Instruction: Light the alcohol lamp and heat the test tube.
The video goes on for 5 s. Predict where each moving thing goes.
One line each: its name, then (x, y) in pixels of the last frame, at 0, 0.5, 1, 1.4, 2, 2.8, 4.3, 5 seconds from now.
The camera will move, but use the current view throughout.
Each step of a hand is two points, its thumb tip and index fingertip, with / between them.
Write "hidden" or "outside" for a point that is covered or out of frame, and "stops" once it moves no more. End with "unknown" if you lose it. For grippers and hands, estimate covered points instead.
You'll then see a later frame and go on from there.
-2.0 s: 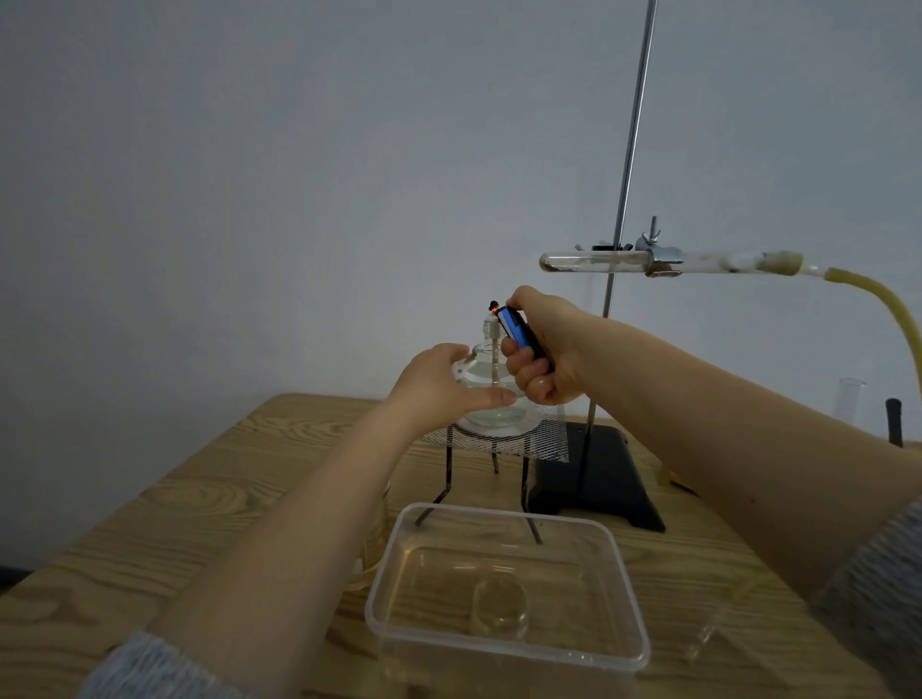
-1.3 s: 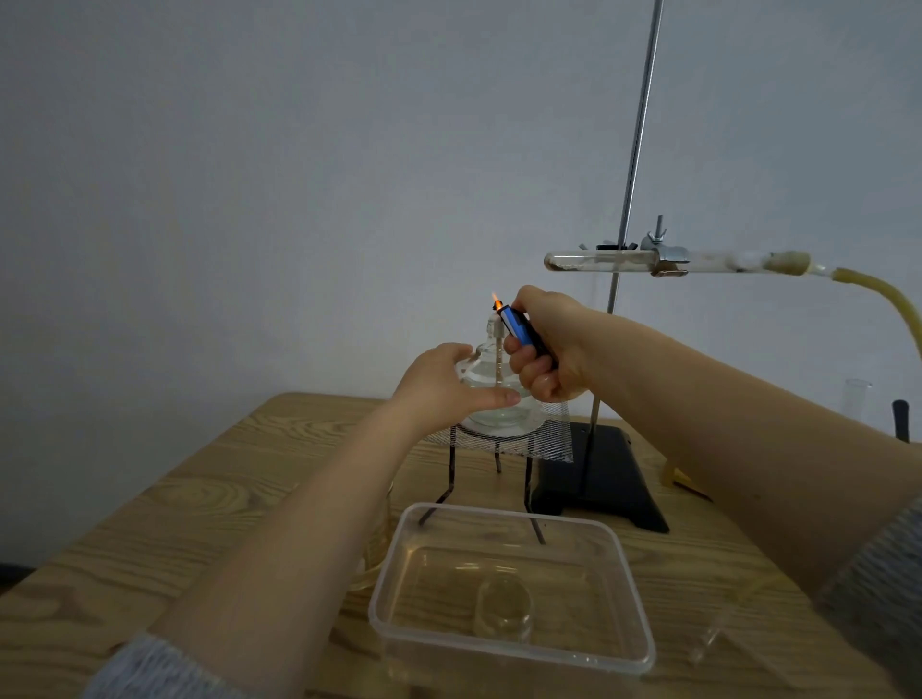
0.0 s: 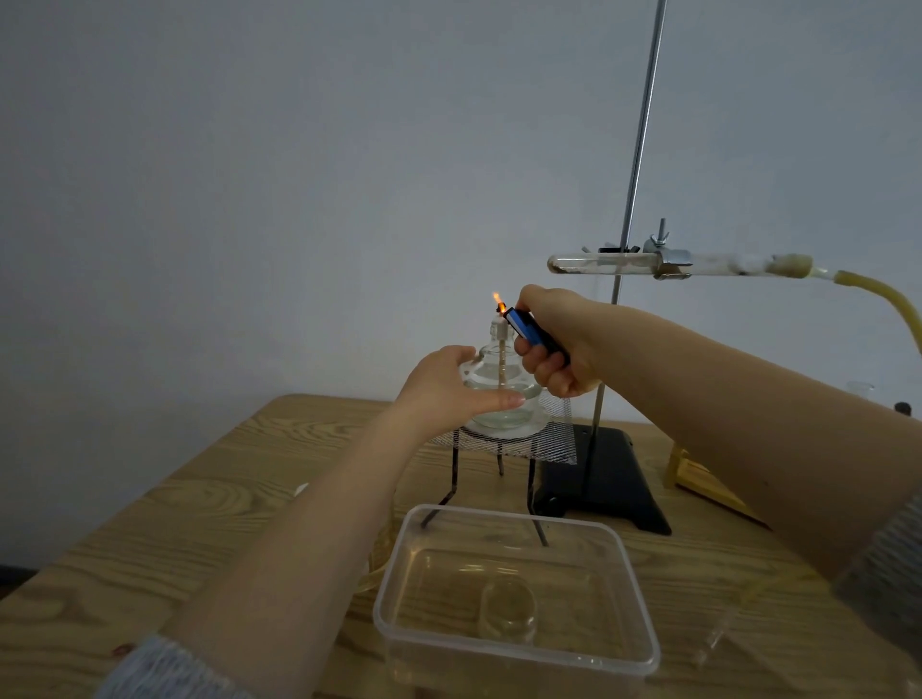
blue lighter: (527, 327) (531, 327) (531, 328) (530, 324) (522, 312) (544, 305) stops
right hand: (517, 319)/(521, 346) (520, 320)/(522, 345) (521, 321)/(523, 346) (517, 312)/(526, 344) (524, 298)/(537, 330) (530, 295)/(555, 334) stops

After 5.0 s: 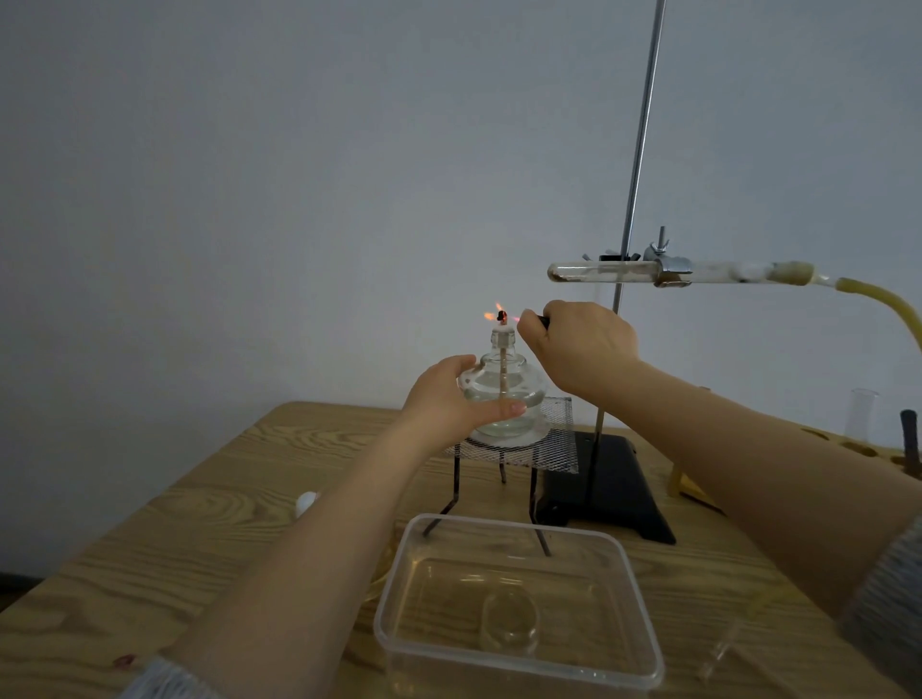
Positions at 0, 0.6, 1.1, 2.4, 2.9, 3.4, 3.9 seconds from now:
blue lighter: (543, 321) (552, 325) (610, 376) (661, 577) stops
glass alcohol lamp: (503, 393) (503, 393) (503, 393) (503, 393) (503, 393) (504, 395) (526, 397)
wire gauze mat: (511, 451) (511, 451) (511, 451) (511, 451) (511, 451) (507, 445) (533, 447)
black metal tripod: (501, 477) (501, 477) (501, 477) (501, 477) (501, 477) (504, 476) (522, 480)
left hand: (525, 403)/(475, 350) (525, 403)/(475, 350) (526, 402)/(477, 349) (451, 387)/(446, 411) (469, 366)/(463, 423) (479, 371)/(478, 420) (502, 373)/(504, 422)
right hand: (534, 305)/(558, 342) (530, 305)/(560, 352) (607, 375)/(610, 394) (597, 481)/(613, 500) (541, 374)/(528, 416) (531, 386)/(529, 419) (553, 388)/(552, 423)

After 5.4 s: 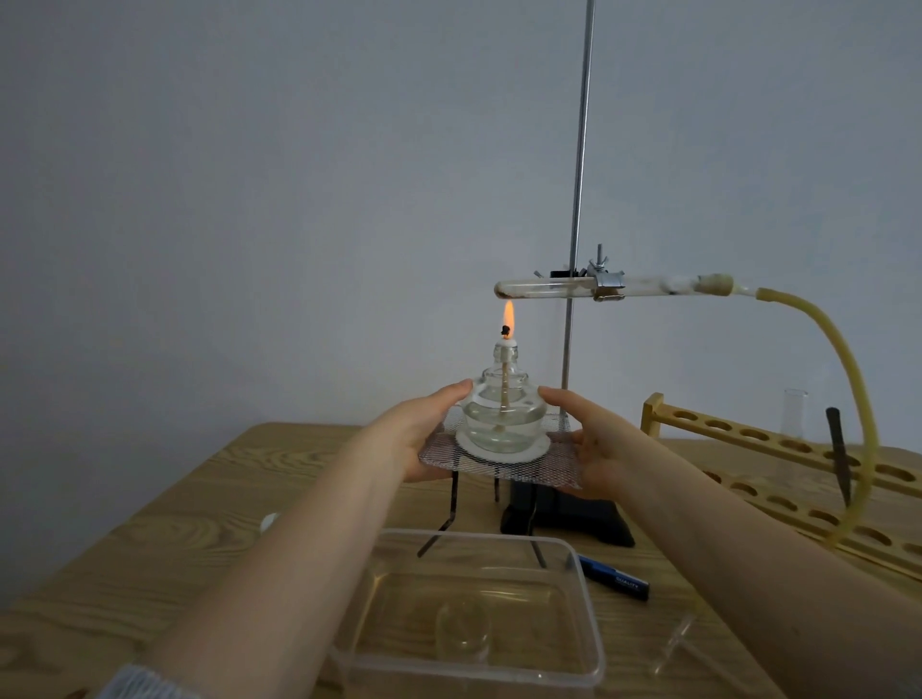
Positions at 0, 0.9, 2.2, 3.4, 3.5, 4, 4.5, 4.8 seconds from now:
glass alcohol lamp: (504, 412) (502, 410) (505, 410) (513, 404) (518, 404) (528, 407) (499, 411) (489, 413)
wire gauze mat: (501, 461) (499, 459) (503, 461) (511, 455) (516, 455) (524, 456) (494, 460) (486, 461)
left hand: (484, 387)/(484, 431) (481, 386)/(481, 429) (486, 383)/(485, 428) (492, 380)/(491, 423) (496, 379)/(495, 424) (511, 379)/(506, 420) (477, 386)/(477, 430) (470, 389)/(472, 432)
right hand: (529, 399)/(528, 437) (525, 397)/(526, 437) (528, 398)/(530, 435) (535, 394)/(536, 430) (541, 395)/(539, 431) (552, 393)/(552, 430) (521, 397)/(526, 430) (511, 400)/(512, 432)

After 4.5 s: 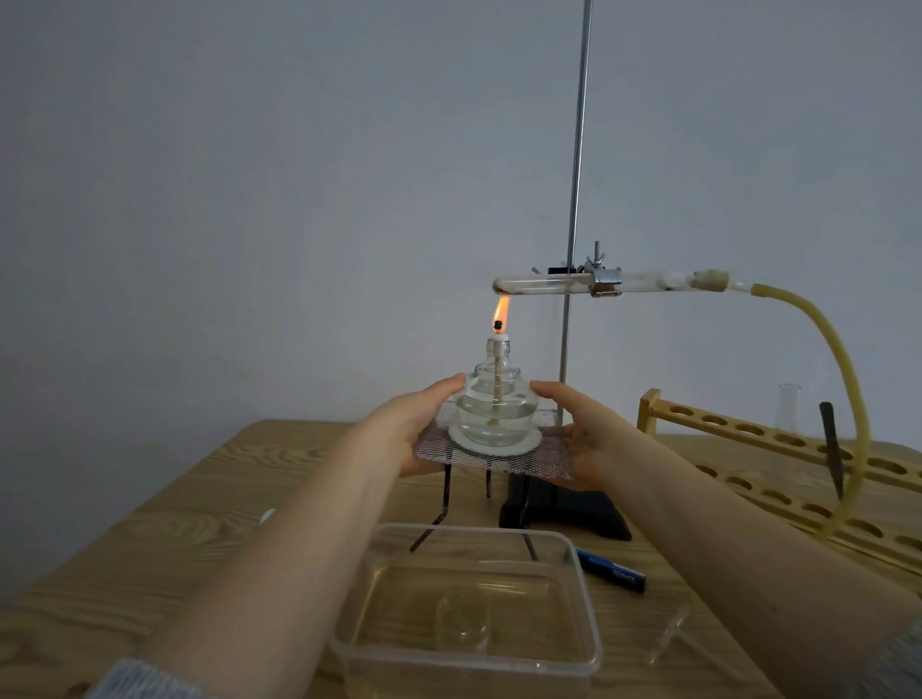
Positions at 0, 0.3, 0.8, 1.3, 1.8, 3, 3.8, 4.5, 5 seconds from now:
glass alcohol lamp: (497, 406) (487, 408) (479, 408) (479, 409) (480, 406) (480, 409) (474, 407) stops
wire gauze mat: (493, 455) (484, 455) (477, 456) stops
left hand: (475, 381)/(476, 425) (468, 384)/(471, 428) (458, 384)/(459, 427) (457, 388)/(461, 434) (451, 377)/(428, 413) (435, 399)/(407, 414) (428, 418)/(431, 428) (416, 411)/(423, 422) (414, 412)/(408, 424)
right hand: (520, 392)/(524, 425) (509, 396)/(510, 427) (502, 395)/(504, 424) (503, 394)/(503, 424) (506, 396)/(510, 427) (523, 418)/(537, 440) (520, 421)/(520, 438) (514, 419)/(514, 437) (521, 418)/(527, 443)

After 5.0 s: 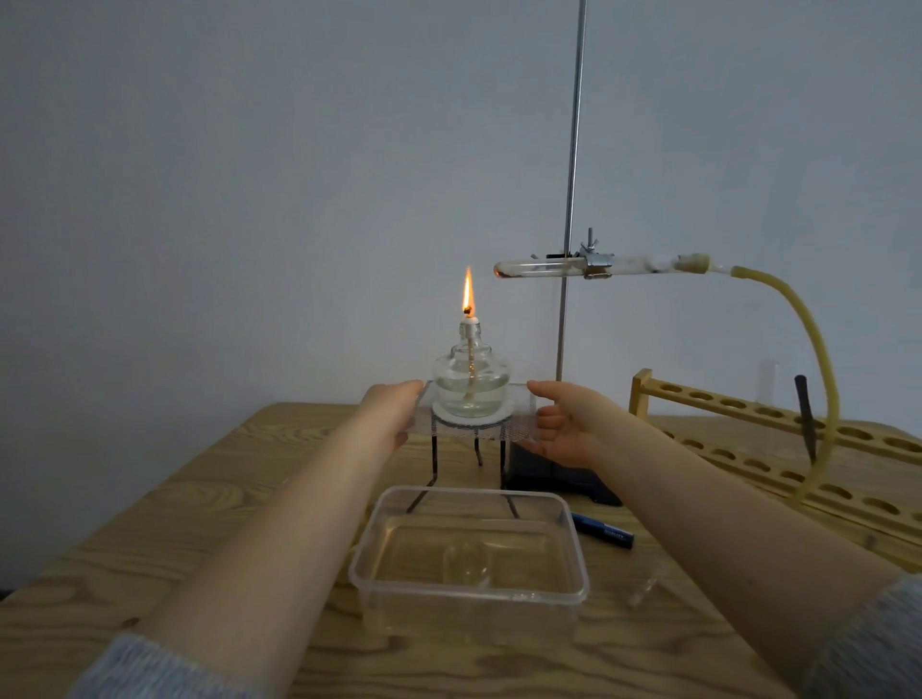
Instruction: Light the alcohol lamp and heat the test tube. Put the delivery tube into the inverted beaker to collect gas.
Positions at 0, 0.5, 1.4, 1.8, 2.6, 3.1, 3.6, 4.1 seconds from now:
yellow rubber delivery tube with glass tip: (831, 425) (831, 425) (831, 425) (811, 424) (793, 422) (819, 433) (756, 402) (734, 395)
left hand: (423, 385)/(417, 397) (425, 411)/(418, 414) (480, 514)/(484, 497) (487, 520)/(486, 502) (485, 554)/(477, 517) (489, 564)/(481, 531) (490, 575)/(482, 534) (488, 576)/(482, 532)
right hand: (520, 390)/(526, 414) (563, 442)/(568, 450) (651, 561)/(640, 540) (634, 540)/(625, 530) (551, 521)/(548, 508) (546, 522)/(538, 519) (558, 524)/(551, 528) (543, 540)/(525, 541)

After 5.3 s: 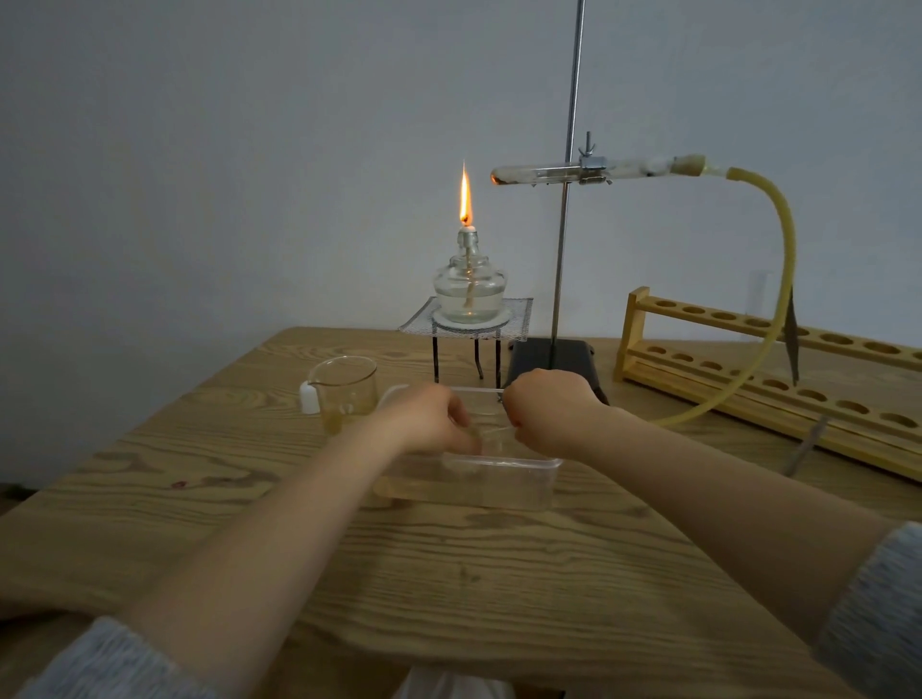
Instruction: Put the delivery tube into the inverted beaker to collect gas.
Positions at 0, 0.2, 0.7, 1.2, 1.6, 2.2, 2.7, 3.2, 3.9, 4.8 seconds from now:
yellow rubber delivery tube with glass tip: (774, 334) (753, 329) (746, 327) (745, 327) (747, 327) (746, 329) (734, 315) (736, 312) (738, 314) (727, 311)
left hand: (485, 449)/(472, 434) (487, 449)/(471, 437) (482, 447)/(467, 440) (475, 444)/(460, 434) (471, 443)/(459, 428) (470, 437)/(457, 419) (474, 443)/(467, 432) (468, 446)/(461, 433) (480, 439)/(468, 429) (487, 439)/(472, 429)
right hand: (534, 413)/(533, 419) (523, 419)/(526, 427) (516, 438)/(513, 441) (520, 434)/(515, 439) (513, 440)/(509, 438) (498, 444)/(496, 438) (506, 433)/(505, 443) (506, 436)/(503, 443) (503, 437)/(493, 440) (499, 439)/(484, 439)

